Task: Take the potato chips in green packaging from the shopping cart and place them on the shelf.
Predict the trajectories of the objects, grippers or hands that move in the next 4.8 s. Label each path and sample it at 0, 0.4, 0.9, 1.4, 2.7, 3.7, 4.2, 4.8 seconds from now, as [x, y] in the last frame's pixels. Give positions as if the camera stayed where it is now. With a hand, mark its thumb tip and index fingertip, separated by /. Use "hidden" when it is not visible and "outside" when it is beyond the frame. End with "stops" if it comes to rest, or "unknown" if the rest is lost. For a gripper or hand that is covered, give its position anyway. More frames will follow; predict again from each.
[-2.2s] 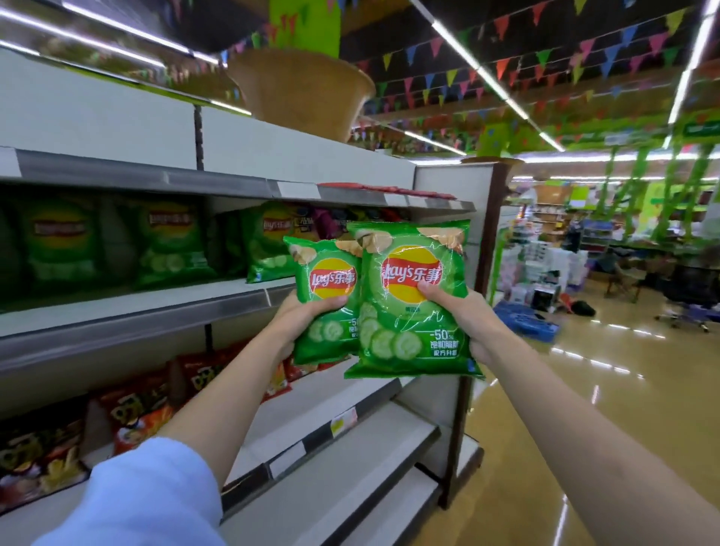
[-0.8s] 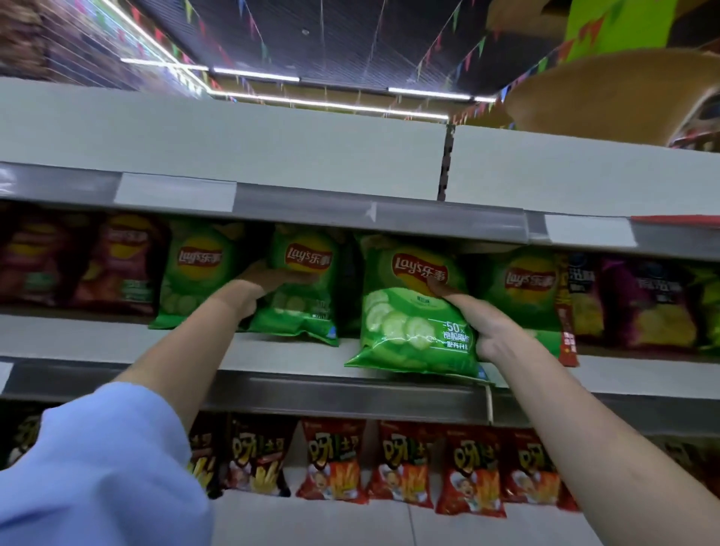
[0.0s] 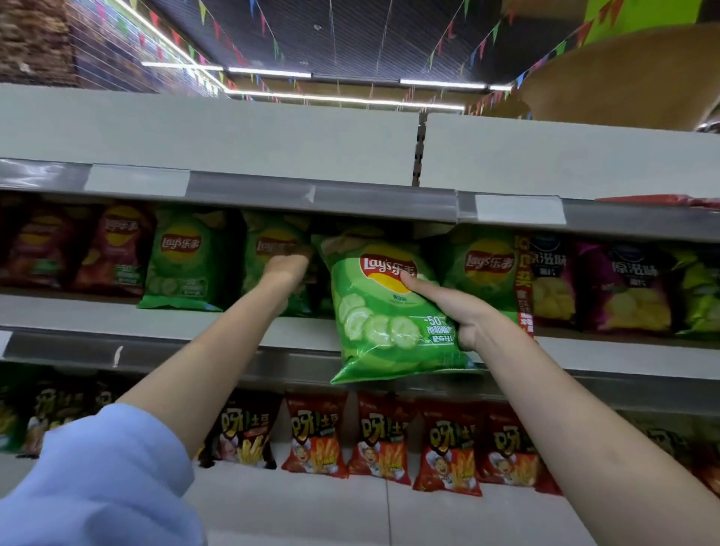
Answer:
green Lay's chip bag: [390, 306] [504, 340] [402, 309] [363, 279] hidden hidden hidden hidden
left hand: [306, 255]/[306, 261] [397, 279]/[410, 294] [317, 260]/[327, 268] [360, 285]/[338, 266] outside unknown
right hand: [399, 281]/[393, 298] [508, 308]/[492, 323] [409, 277]/[405, 294] [360, 252]/[392, 253] outside unknown

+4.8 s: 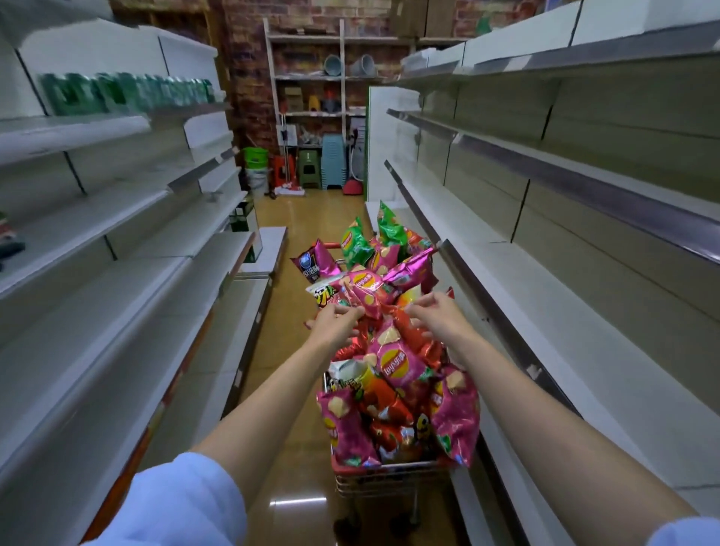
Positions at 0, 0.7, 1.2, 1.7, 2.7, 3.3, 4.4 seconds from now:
green Lay's chip bag: [357, 244] [357, 244] [357, 244] [352, 243] [370, 192] [408, 197] [469, 505]
green Lay's chip bag: [391, 229] [391, 229] [391, 229] [391, 229] [391, 220] [420, 206] outside
left hand: [361, 306]/[356, 314] [315, 253]/[308, 256] [288, 237]/[286, 239] [326, 217]/[325, 219] [359, 177]/[376, 192] [392, 187]/[410, 192] [401, 450]/[495, 493]
right hand: [402, 306]/[413, 304] [338, 251]/[343, 251] [311, 240]/[319, 240] [347, 231]/[363, 229] [380, 227]/[400, 223] [418, 193]/[431, 204] outside

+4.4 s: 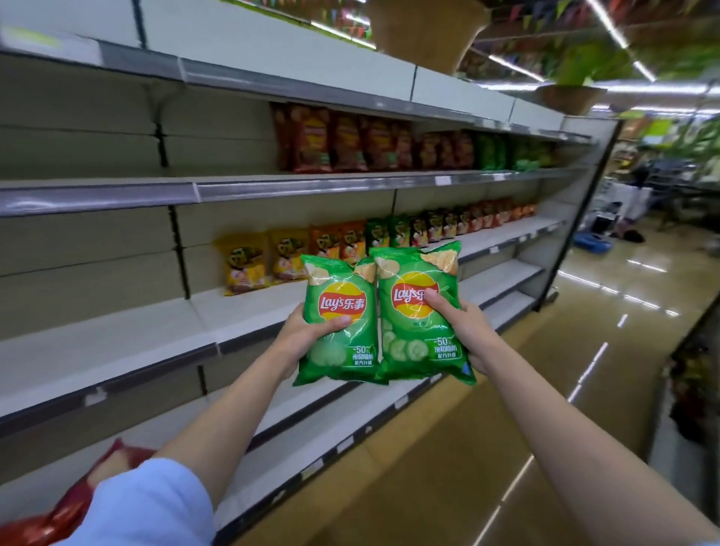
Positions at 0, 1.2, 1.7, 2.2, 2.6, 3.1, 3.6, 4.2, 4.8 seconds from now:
green Lay's chip bag: [340, 320] [518, 228] [534, 192] [512, 171] [515, 169] [519, 161] [506, 154] stops
green Lay's chip bag: [421, 313] [562, 230] [570, 194] [541, 177] [541, 175] [533, 167] [520, 158] [511, 156] [510, 156]
left hand: [351, 320]/[336, 304] [534, 227]/[514, 223] [551, 189]/[525, 188] [522, 168]/[505, 168] [523, 166]/[509, 164] [520, 158]/[512, 159] [510, 149]/[491, 156] [494, 155]/[485, 156] [499, 152]/[484, 155]
right hand: [422, 294]/[420, 299] [570, 218]/[566, 223] [577, 183]/[572, 186] [545, 167]/[540, 171] [545, 166]/[539, 170] [535, 159]/[526, 165] [522, 149]/[514, 154] [514, 149]/[506, 154] [509, 153]/[509, 150]

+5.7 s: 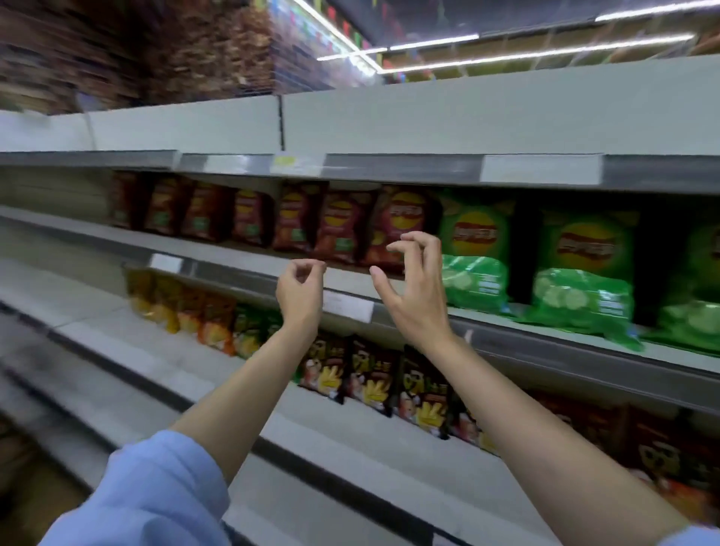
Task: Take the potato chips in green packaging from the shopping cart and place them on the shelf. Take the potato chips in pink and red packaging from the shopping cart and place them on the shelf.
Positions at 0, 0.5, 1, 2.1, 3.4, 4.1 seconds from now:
left hand: [318, 261]/[321, 265] outside outside outside outside outside
right hand: [376, 266]/[389, 255] [36, 267]/[70, 250] outside outside outside outside

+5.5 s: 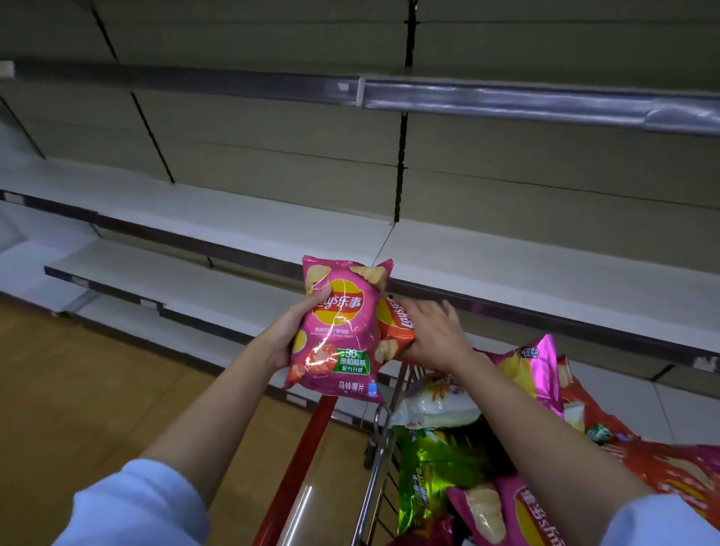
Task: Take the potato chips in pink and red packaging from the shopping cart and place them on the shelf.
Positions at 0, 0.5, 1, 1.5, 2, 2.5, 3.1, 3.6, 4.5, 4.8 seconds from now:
pink Lay's chip bag: [340, 328] [564, 315] outside hidden hidden hidden hidden outside outside outside
red Lay's chip bag: [393, 324] [625, 307] outside hidden hidden hidden hidden hidden hidden outside
left hand: [335, 298]/[341, 311] [567, 267]/[566, 295] unknown
right hand: [387, 346]/[397, 293] [572, 361]/[611, 264] outside unknown

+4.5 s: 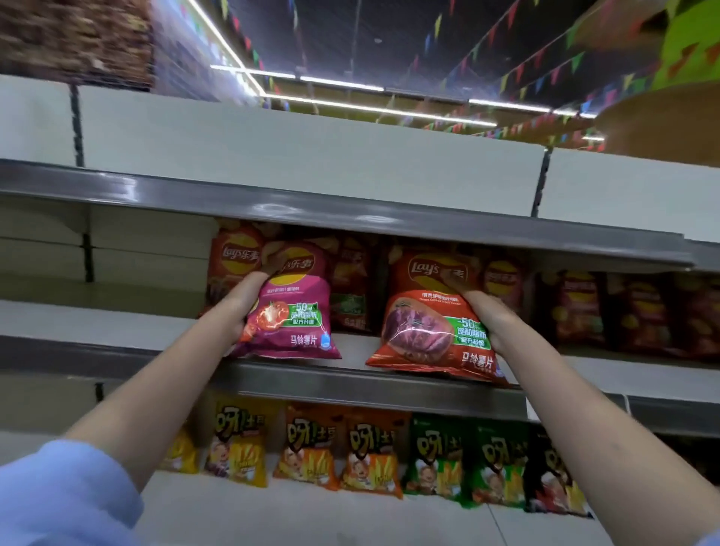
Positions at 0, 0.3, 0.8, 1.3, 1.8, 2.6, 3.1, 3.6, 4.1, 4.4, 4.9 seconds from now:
pink Lay's chip bag: [290, 302] [260, 296] [280, 292] [309, 302] [409, 386] [554, 354] [515, 302] [547, 307] [570, 317] [570, 317] hidden
red Lay's chip bag: [435, 312] [394, 303] [346, 294] stops
left hand: [281, 269]/[285, 290] [250, 265]/[257, 288] [272, 253]/[272, 275] [302, 262]/[288, 277] [411, 336]/[392, 347] [556, 336]/[507, 333] [515, 295]/[479, 283] [534, 302]/[497, 299] [550, 433]/[537, 434] outside unknown
right hand: [437, 279]/[445, 299] [396, 271]/[402, 282] [342, 276]/[358, 282] [367, 262]/[380, 272] [419, 382]/[424, 352] [587, 353]/[572, 342] [528, 316]/[527, 298] [561, 317]/[550, 313] [582, 464]/[546, 424] outside unknown

